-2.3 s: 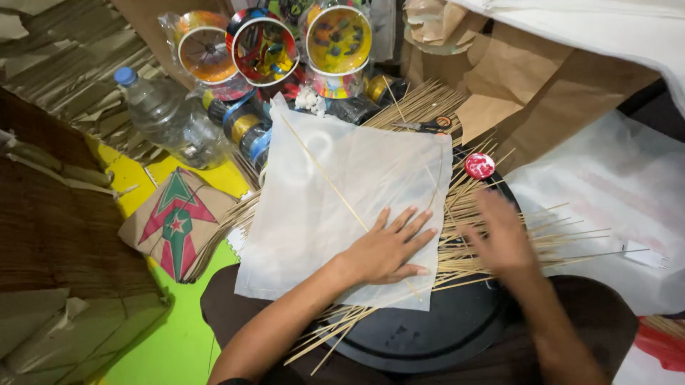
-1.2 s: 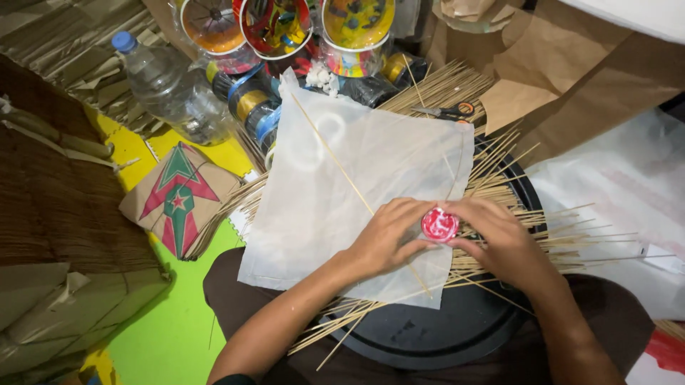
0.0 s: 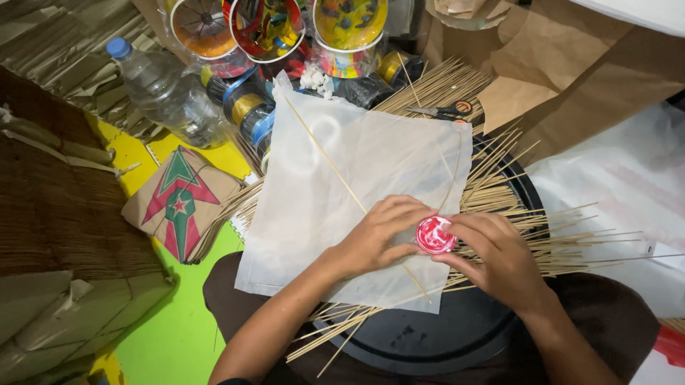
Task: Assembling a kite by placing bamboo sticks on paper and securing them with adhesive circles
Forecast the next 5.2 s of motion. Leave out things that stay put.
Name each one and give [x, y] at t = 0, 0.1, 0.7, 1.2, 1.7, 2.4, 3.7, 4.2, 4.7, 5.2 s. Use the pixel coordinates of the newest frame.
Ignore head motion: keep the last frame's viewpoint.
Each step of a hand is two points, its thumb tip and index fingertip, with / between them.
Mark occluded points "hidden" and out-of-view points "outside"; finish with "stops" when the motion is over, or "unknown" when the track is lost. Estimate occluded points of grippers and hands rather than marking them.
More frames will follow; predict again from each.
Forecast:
red cap with white adhesive: [436, 235] [434, 236] [424, 235] [424, 240] [428, 234] [428, 234] [492, 187] stops
left hand: [425, 251]/[435, 211] [424, 253]/[433, 212] [426, 259]/[416, 220] [418, 265]/[409, 229] [426, 250]/[432, 214] [422, 240]/[434, 218] [421, 265]/[436, 229] [418, 265]/[431, 223] [418, 267]/[435, 234] [419, 272]/[433, 232]
right hand: [439, 255]/[444, 225] [438, 255]/[444, 225] [478, 230]/[455, 217] [481, 215]/[486, 206] [458, 226]/[452, 224] [443, 246]/[437, 242] [487, 205]/[511, 163] [465, 237]/[476, 202] [437, 299]/[435, 268] [434, 306]/[430, 275]

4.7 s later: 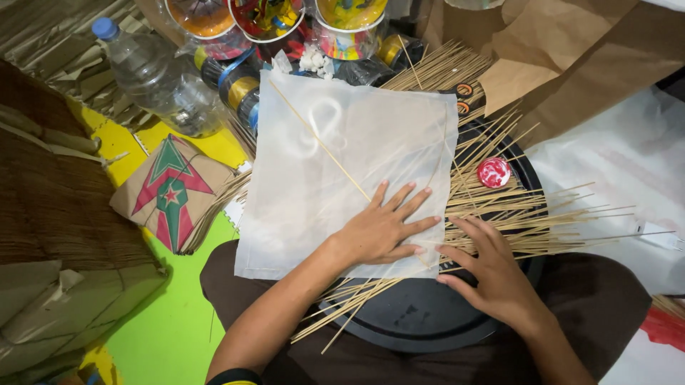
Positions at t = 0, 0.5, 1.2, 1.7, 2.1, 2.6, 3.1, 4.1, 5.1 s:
white translucent kite sheet with bamboo frame: [349, 179] [346, 177] [347, 176] [347, 175] [348, 174] [349, 174] [348, 175] [337, 169] [338, 167]
left hand: [421, 249]/[437, 216] [421, 255]/[434, 215] [422, 254]/[436, 214] [422, 254]/[435, 213] [422, 254]/[435, 214] [422, 254]/[436, 214] [422, 254]/[436, 214] [422, 232]/[431, 189] [420, 228]/[427, 190]
right hand: [439, 280]/[437, 250] [437, 287]/[433, 256] [438, 289]/[432, 256] [439, 288]/[434, 266] [436, 292]/[429, 261] [441, 285]/[439, 269] [436, 292]/[436, 281] [449, 269]/[448, 237] [459, 255]/[459, 237]

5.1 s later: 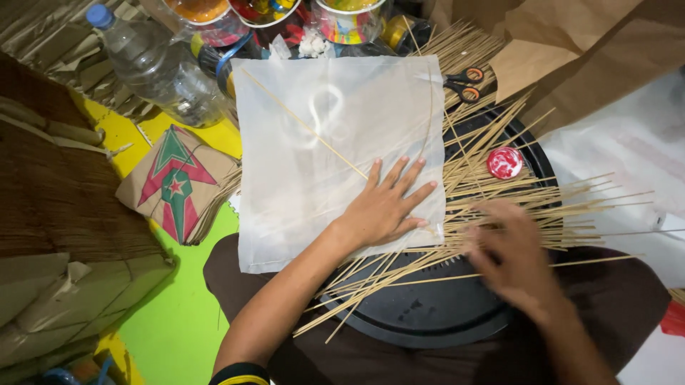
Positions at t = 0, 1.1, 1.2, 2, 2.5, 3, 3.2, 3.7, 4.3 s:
right hand: [465, 250]/[465, 231] [498, 176]/[503, 164] [498, 177]/[502, 165] [497, 180]/[508, 166] [502, 182]/[509, 154] [495, 176]/[512, 159] [495, 173]/[512, 156] [495, 173]/[506, 152] [498, 178]/[502, 159]

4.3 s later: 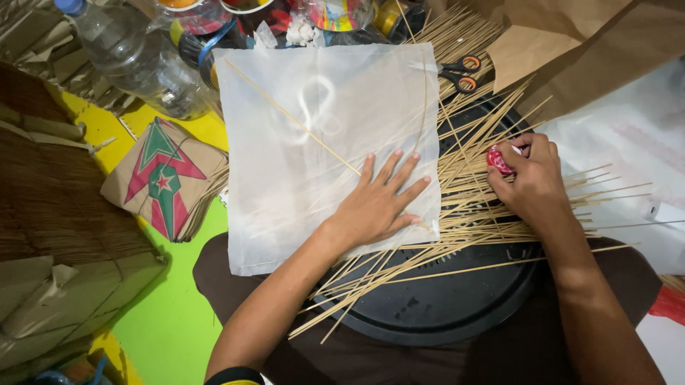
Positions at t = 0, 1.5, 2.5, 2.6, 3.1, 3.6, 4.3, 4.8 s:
right hand: [493, 170]/[498, 151] [500, 176]/[509, 157] [459, 226]/[438, 210] [464, 224]/[445, 208] [466, 222]/[442, 208] [463, 227]/[440, 213] [460, 234]/[436, 218] [466, 231]/[443, 214]

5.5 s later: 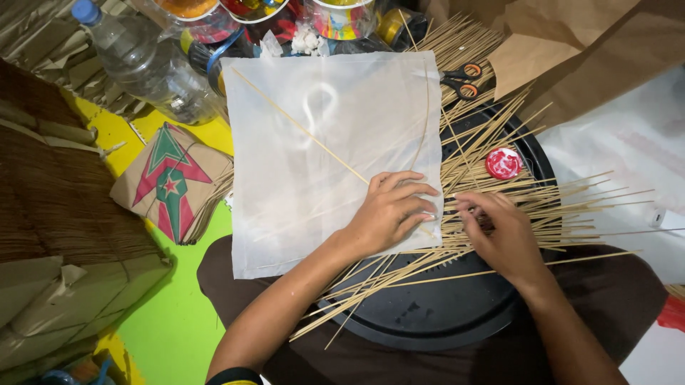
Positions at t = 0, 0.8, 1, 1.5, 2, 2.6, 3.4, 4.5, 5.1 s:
left hand: [433, 218]/[431, 212] [436, 219]/[429, 198] [436, 221]/[428, 200] [438, 226]/[432, 205] [437, 226]/[431, 203] [430, 236]/[436, 198] stops
right hand: [464, 216]/[455, 199] [436, 231]/[442, 202] [435, 231]/[441, 202] [442, 233]/[442, 207] [446, 224]/[451, 197] [440, 217]/[437, 198] [460, 223]/[442, 214] [470, 221]/[447, 208] [470, 230]/[447, 220]

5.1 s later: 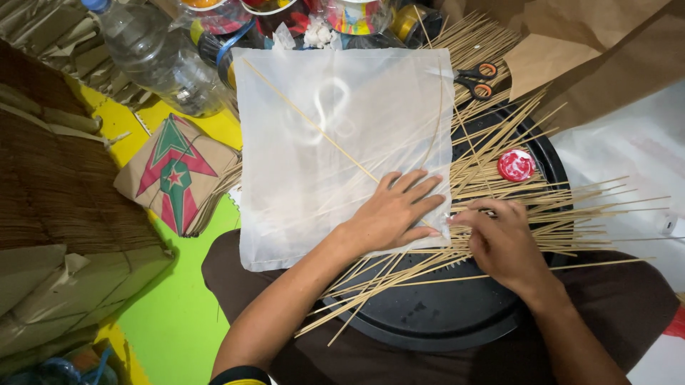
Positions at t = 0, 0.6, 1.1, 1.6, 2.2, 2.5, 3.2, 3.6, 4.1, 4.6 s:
right hand: [476, 231]/[454, 220] [477, 230]/[455, 216] [474, 233]/[448, 225] [478, 234]/[459, 224] [480, 232]/[452, 217] [476, 231]/[453, 215] [477, 229]/[455, 217] [477, 231]/[458, 215] [473, 229]/[458, 219] [458, 222]/[455, 212]

